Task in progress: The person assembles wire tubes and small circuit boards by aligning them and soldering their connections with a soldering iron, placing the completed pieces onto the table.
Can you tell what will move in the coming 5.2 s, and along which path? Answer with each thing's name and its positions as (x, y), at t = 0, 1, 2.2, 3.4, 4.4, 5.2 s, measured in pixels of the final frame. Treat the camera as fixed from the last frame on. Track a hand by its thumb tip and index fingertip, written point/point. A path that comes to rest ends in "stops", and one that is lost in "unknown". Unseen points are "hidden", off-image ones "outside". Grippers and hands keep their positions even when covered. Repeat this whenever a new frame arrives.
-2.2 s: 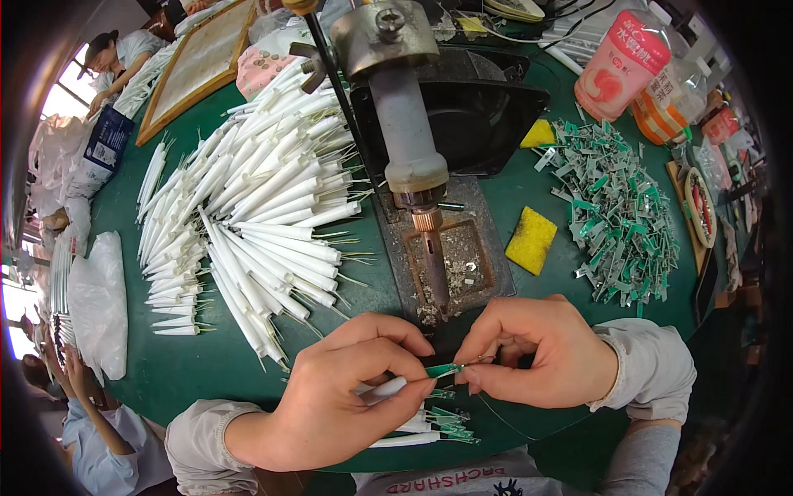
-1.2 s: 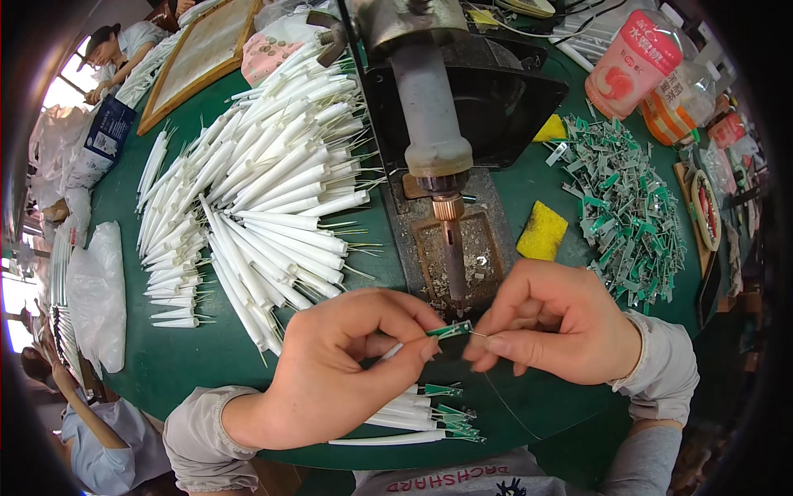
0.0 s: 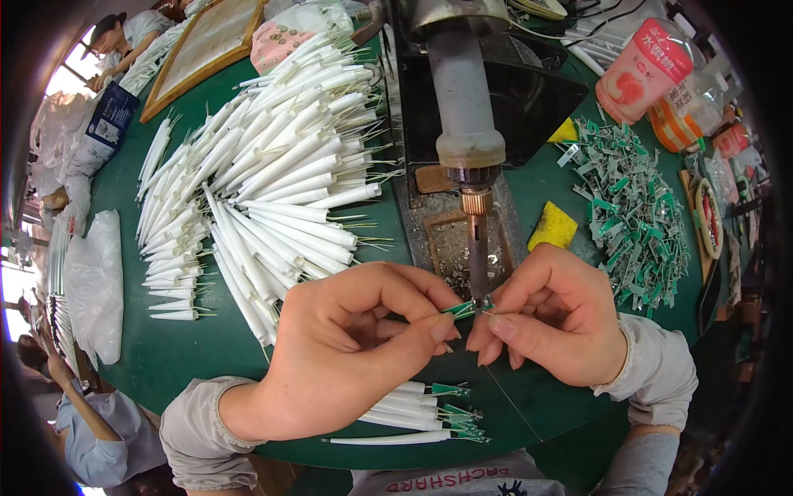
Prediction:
thin solder wire: (506, 394) (599, 333) hidden (519, 412) (545, 402) (531, 393)
white wire tube: hidden hidden hidden (399, 385) (394, 344) (387, 344)
small green circuit board: hidden hidden (463, 370) (461, 370) (465, 320) (468, 311)
left hand: (439, 328)/(434, 322) (439, 388)/(438, 385) (412, 379)/(428, 363) (439, 391)/(443, 378) (437, 341)/(442, 336) (446, 333)/(446, 327)
right hand: (501, 326)/(502, 312) (581, 174)/(576, 163) (491, 379)/(485, 361) (487, 375)/(487, 355) (504, 350)/(515, 334) (501, 328)/(516, 314)

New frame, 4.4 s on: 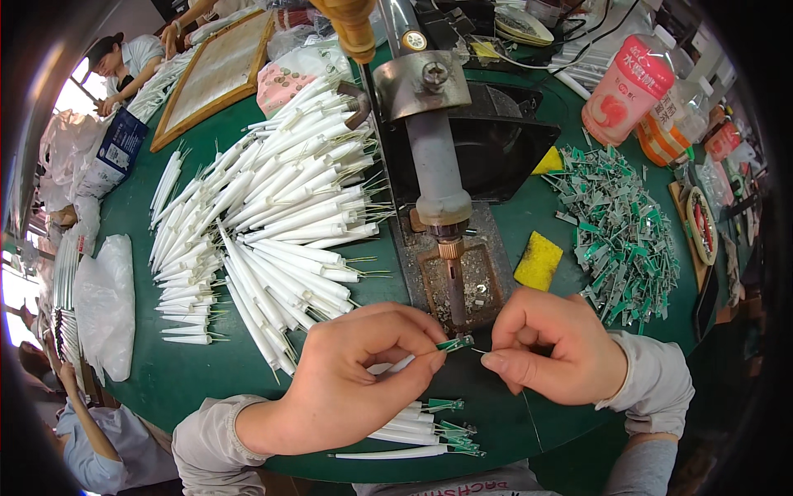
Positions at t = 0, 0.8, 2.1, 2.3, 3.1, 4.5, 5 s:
thin solder wire: (530, 415) (516, 407) (520, 407) (522, 408) (518, 411) (573, 363) (498, 371)
left hand: (430, 363)/(434, 358) (437, 356)/(437, 350) (433, 359)/(435, 352) (432, 359)/(434, 353) (428, 368)/(431, 366) (333, 285)/(344, 269) (413, 424)/(430, 415)
right hand: (491, 370)/(500, 355) (487, 350)/(500, 337) (480, 343)/(482, 323) (479, 341)/(483, 321) (474, 350)/(479, 334) (566, 250)/(574, 245) (500, 389)/(495, 373)

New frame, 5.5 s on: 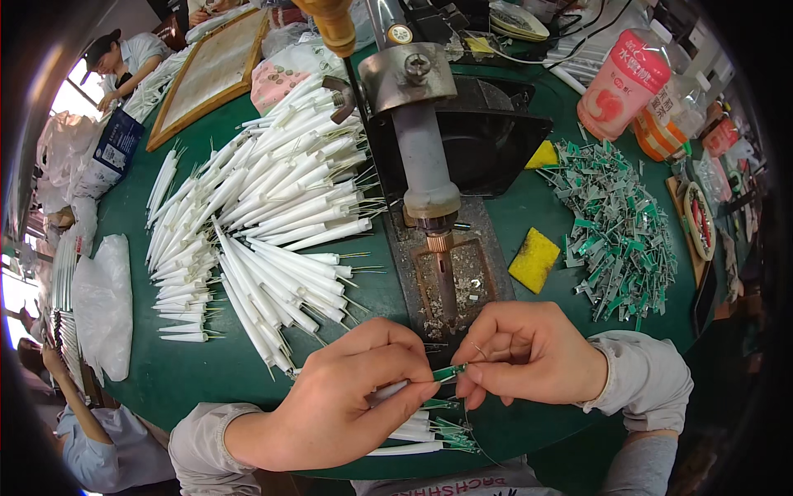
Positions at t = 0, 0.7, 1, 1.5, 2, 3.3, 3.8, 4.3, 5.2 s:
thin solder wire: (471, 422) (468, 421) (464, 420) (465, 416) (487, 409) hidden (584, 360) (581, 355) (541, 418)
white wire tube: (388, 389) (391, 386) (392, 386) (389, 371) (386, 354) hidden hidden hidden hidden
small green circuit board: (447, 372) (444, 367) (444, 366) (448, 356) (449, 332) (441, 332) hidden hidden hidden
left hand: (425, 395)/(425, 382) (429, 387)/(426, 380) (429, 385)/(427, 379) (428, 372)/(430, 366) (432, 352)/(431, 344) (418, 345)/(411, 343) (432, 443)/(438, 434) (383, 398)/(390, 380) (395, 385)/(397, 369)
right hand: (475, 377)/(463, 365) (469, 373)/(464, 358) (468, 370)/(463, 358) (470, 359)/(467, 345) (478, 352)/(482, 343) (470, 377)/(483, 365) (571, 247)/(586, 244) (580, 242)/(583, 244) (517, 337)/(534, 331)

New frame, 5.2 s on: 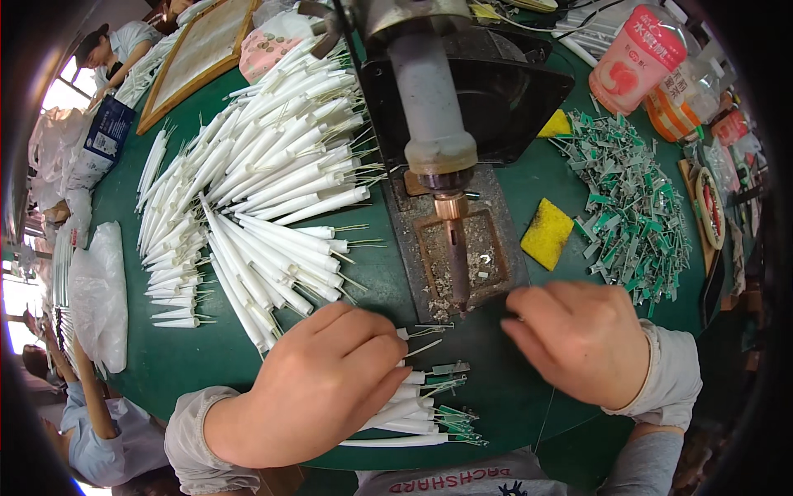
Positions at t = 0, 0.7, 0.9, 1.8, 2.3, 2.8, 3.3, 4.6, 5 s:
thin solder wire: (549, 407) (585, 350) (548, 409) (518, 395) (516, 386) (514, 375) (507, 384) (532, 373) (472, 371)
white wire tube: hidden hidden hidden (381, 358) (377, 350) (373, 338) (370, 346) hidden hidden
small green circuit board: hidden hidden hidden (446, 341) (448, 331) (450, 315) (441, 327) hidden hidden
white wire tube: (400, 334) (400, 334) hidden hidden hidden hidden hidden hidden (381, 350)
left hand: (392, 373)/(394, 357) (383, 377)/(395, 363) (391, 365)/(395, 345) (413, 364)/(421, 348) (417, 350)/(414, 341) (410, 336)/(407, 327) (407, 344)/(404, 336) (403, 376)/(406, 367) (375, 344)/(376, 330)
right hand: (523, 319)/(542, 313) (568, 247)/(583, 236) (507, 329)/(526, 320) (471, 350)/(467, 332) (472, 343)/(467, 322) (473, 324)/(470, 303) (466, 334)/(463, 314) (551, 375)/(556, 368) (499, 378)/(494, 364)

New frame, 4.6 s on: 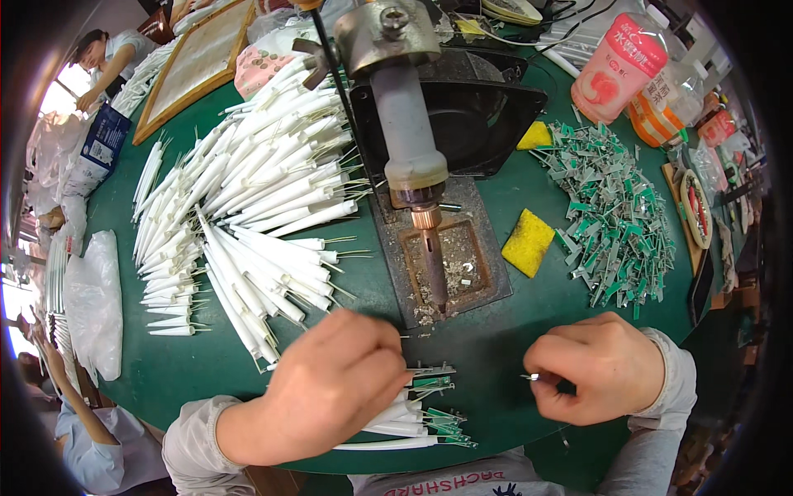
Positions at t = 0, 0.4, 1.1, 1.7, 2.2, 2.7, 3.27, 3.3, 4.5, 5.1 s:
thin solder wire: (525, 377) (465, 375) (470, 413) (468, 410) (470, 402) (485, 398) (480, 396) (479, 397) (531, 417) (541, 415)
white wire tube: hidden (376, 354) (371, 379) (372, 378) (371, 365) (358, 347) hidden hidden (349, 353) (387, 374)
small green circuit board: hidden hidden (441, 363) (436, 360) (441, 343) (438, 319) (443, 316) (442, 317) (417, 352) (419, 364)
left hand: (398, 379)/(400, 370) (371, 348)/(372, 333) (417, 386)/(417, 375) (418, 381)/(415, 370) (411, 361)/(411, 357) (413, 341)/(406, 333) (415, 332)/(406, 328) (415, 332)/(407, 328) (385, 362)/(383, 359) (395, 456)/(414, 377)
right hand: (544, 380)/(548, 372) (492, 381)/(487, 367) (471, 366)/(465, 351) (468, 366)/(467, 353) (465, 351)/(471, 333) (465, 342)/(480, 329) (461, 339)/(474, 328) (462, 338)/(475, 327) (476, 390)/(479, 377) (488, 389)/(492, 371)

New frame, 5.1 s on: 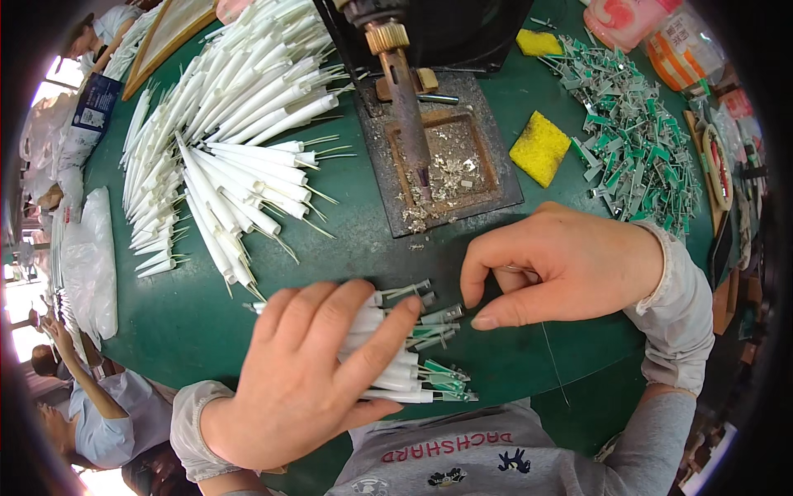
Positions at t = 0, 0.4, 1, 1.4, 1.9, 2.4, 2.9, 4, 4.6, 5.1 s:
yellow sponge: (540, 149) (540, 149) (540, 149) (540, 159) (507, 260) (450, 262) (482, 201) (504, 141) stops
thin solder wire: (551, 360) (544, 360) (595, 354) (626, 277) (584, 383) (575, 391) (566, 336) (622, 325) (623, 293) (619, 320)
bunch of white tubes with green boards: (390, 360) (392, 419) hidden hidden hidden hidden hidden hidden hidden hidden
white wire tube: hidden hidden hidden hidden hidden hidden hidden (243, 272) (271, 283) (352, 333)
handful of white wire tubes: (217, 229) (217, 229) (217, 229) (251, 237) (271, 215) (270, 216) (276, 216) (255, 230) stops
left hand: (383, 402)/(401, 303) (375, 413)/(392, 377) (220, 351)/(215, 325) (241, 258)/(244, 241) (289, 243)/(283, 230) (278, 252)/(283, 227) (286, 245)/(284, 231) (320, 309)/(330, 292) (329, 305)/(336, 287) (389, 341)/(398, 329)
right hand: (489, 322)/(495, 301) (488, 312)/(489, 297) (498, 288)/(498, 280) (567, 169)/(552, 131) (542, 264)/(556, 252) (502, 271)/(525, 256) (504, 233)/(526, 216) (568, 159)/(589, 148) (586, 153)/(595, 148) (590, 200)/(600, 182)

